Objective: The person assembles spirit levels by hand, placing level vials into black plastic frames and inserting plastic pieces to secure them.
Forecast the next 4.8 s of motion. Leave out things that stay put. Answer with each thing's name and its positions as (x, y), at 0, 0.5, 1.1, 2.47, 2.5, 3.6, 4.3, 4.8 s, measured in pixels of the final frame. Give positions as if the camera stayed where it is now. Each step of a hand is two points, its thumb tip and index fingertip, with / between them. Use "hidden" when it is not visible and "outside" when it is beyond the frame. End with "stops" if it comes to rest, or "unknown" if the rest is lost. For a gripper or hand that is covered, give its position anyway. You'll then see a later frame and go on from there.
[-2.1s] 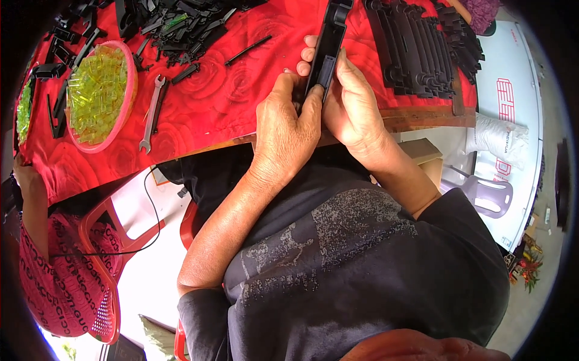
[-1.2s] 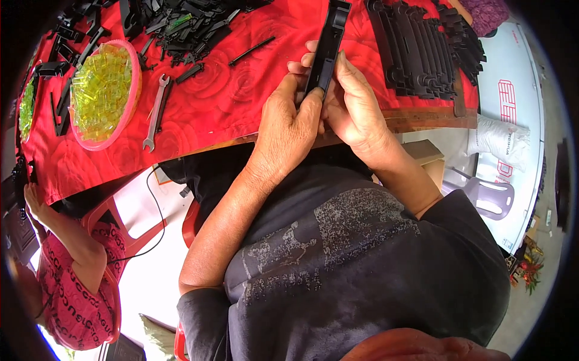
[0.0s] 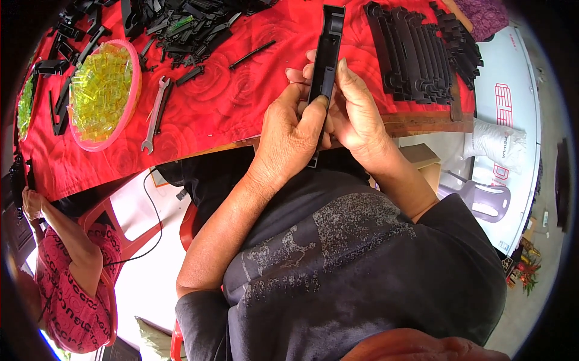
long black plastic level frame: (322, 86) (325, 88) (326, 88) (328, 91) (328, 91) (338, 93) (336, 96) (324, 98)
left hand: (323, 99)/(323, 102) (326, 103)/(324, 100) (324, 106)/(323, 101) (326, 110)/(330, 102) (326, 110)/(330, 101) (337, 104)/(334, 100) (335, 105)/(327, 108) (330, 95)/(326, 103)
right hand: (344, 55)/(309, 53) (349, 60)/(311, 56) (353, 63)/(314, 52) (354, 68)/(316, 57) (355, 68)/(317, 57) (364, 81)/(320, 63) (358, 88)/(317, 62) (348, 84)/(314, 65)

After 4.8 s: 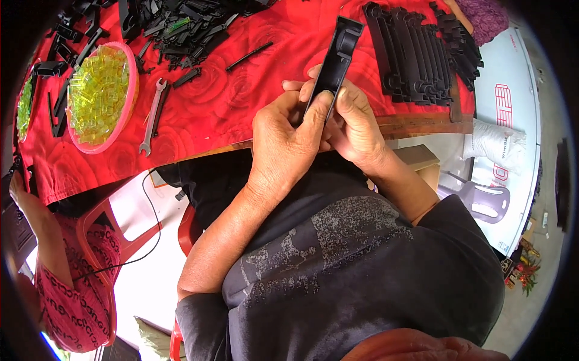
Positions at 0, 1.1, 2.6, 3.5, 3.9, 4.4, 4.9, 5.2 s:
long black plastic level frame: (320, 100) (317, 106) (327, 111) (343, 112) (349, 118) (348, 118) (341, 118) (337, 117)
left hand: (326, 98)/(323, 105) (326, 100)/(321, 115) (338, 102)/(335, 127) (341, 119)/(340, 127) (341, 127)/(338, 127) (344, 128)/(336, 116) (340, 121)/(336, 121) (341, 116)/(339, 119)
right hand: (345, 86)/(310, 68) (361, 64)/(315, 60) (375, 87)/(320, 69) (387, 64)/(339, 59) (405, 76)/(343, 68) (402, 80)/(334, 75) (394, 79)/(328, 77) (389, 77)/(323, 79)

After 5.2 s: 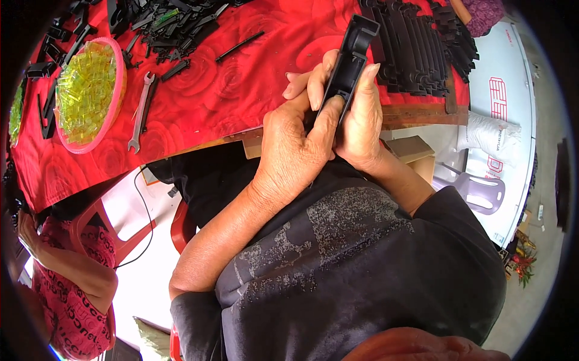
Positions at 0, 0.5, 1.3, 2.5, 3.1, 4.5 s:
long black plastic level frame: (333, 107) (323, 103) (321, 107) (316, 99) (321, 98) (321, 100)
left hand: (337, 106)/(334, 109) (332, 92)/(333, 111) (330, 89)/(336, 123) (321, 85)/(326, 104) (328, 95)/(326, 94) (325, 95)/(321, 93)
right hand: (387, 66)/(318, 68) (373, 62)/(311, 76) (363, 65)/(309, 81) (354, 57)/(300, 76) (366, 49)/(309, 59) (366, 55)/(309, 87)

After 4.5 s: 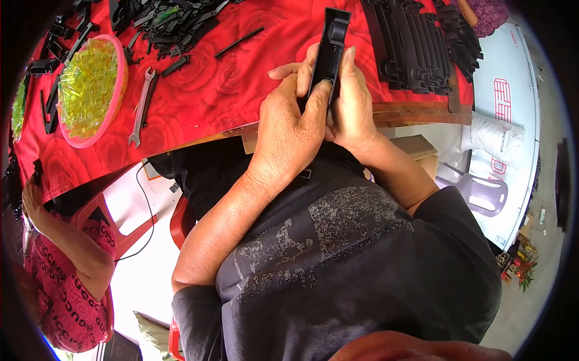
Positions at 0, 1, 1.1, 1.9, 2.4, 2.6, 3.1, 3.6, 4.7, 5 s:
long black plastic level frame: (319, 95) (335, 91) (335, 91) (334, 88) (331, 87) (329, 89) (324, 91) (327, 94) (308, 84) (306, 81)
left hand: (324, 90)/(320, 88) (329, 110)/(325, 103) (329, 110)/(326, 103) (329, 100)/(329, 102) (327, 99)/(329, 100) (327, 97)/(328, 99) (324, 95)/(329, 112) (328, 92)/(328, 113) (314, 82)/(317, 100) (308, 79)/(312, 90)
right hand: (365, 50)/(307, 82) (376, 37)/(324, 43) (377, 37)/(324, 42) (382, 38)/(323, 41) (377, 37)/(312, 42) (374, 39)/(310, 45) (365, 44)/(305, 57) (372, 53)/(312, 58) (345, 49)/(282, 69) (344, 37)/(275, 68)

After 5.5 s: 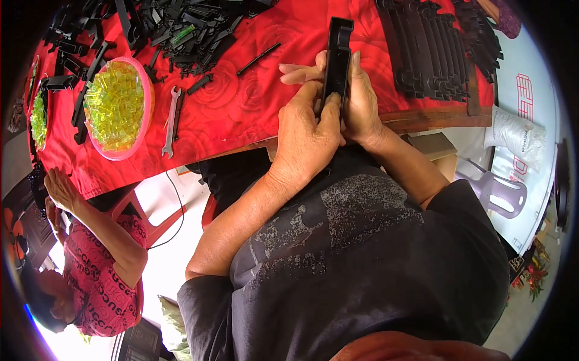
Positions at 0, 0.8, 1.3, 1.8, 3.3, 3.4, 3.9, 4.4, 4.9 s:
long black plastic level frame: (333, 95) (337, 79) (324, 72) (329, 71) (275, 90) (279, 90) (294, 89) stops
left hand: (336, 98)/(336, 102) (340, 97)/(326, 96) (330, 101)/(314, 99) (255, 63)/(243, 62) (239, 97)/(238, 94) (241, 97)/(238, 95) (250, 94)/(233, 103) stops
right hand: (362, 49)/(313, 68) (366, 30)/(323, 37) (324, 68)/(311, 56) (327, 74)/(316, 54) (300, 85)/(286, 77) (306, 84)/(290, 72) (323, 93)/(323, 84) (315, 104)/(312, 89) (314, 104)/(303, 91)

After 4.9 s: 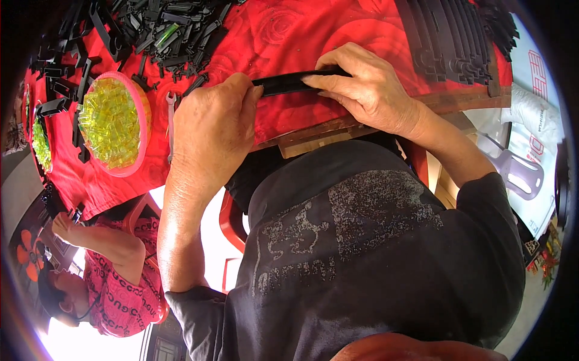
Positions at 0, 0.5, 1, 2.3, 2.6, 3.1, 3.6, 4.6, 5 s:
long black plastic level frame: (300, 81) (299, 81) (297, 83) (293, 78) (293, 80) (290, 81) (294, 85) (291, 77) (305, 62)
thin black rod tool: hidden hidden hidden hidden hidden hidden hidden (237, 85) (297, 58)
left hand: (258, 93)/(238, 104) (253, 91)/(239, 97) (257, 93)/(243, 100) (259, 80)/(245, 90) (256, 88)/(248, 96) (262, 84)/(247, 92) (261, 89)/(245, 96) (230, 97)/(228, 111) (284, 64)/(281, 68)
right hand: (326, 93)/(313, 80) (325, 90)/(303, 81) (325, 92)/(301, 82) (326, 89)/(299, 78) (326, 92)/(300, 79) (328, 90)/(298, 79) (326, 97)/(296, 82) (325, 88)/(308, 79) (322, 104)/(312, 79)

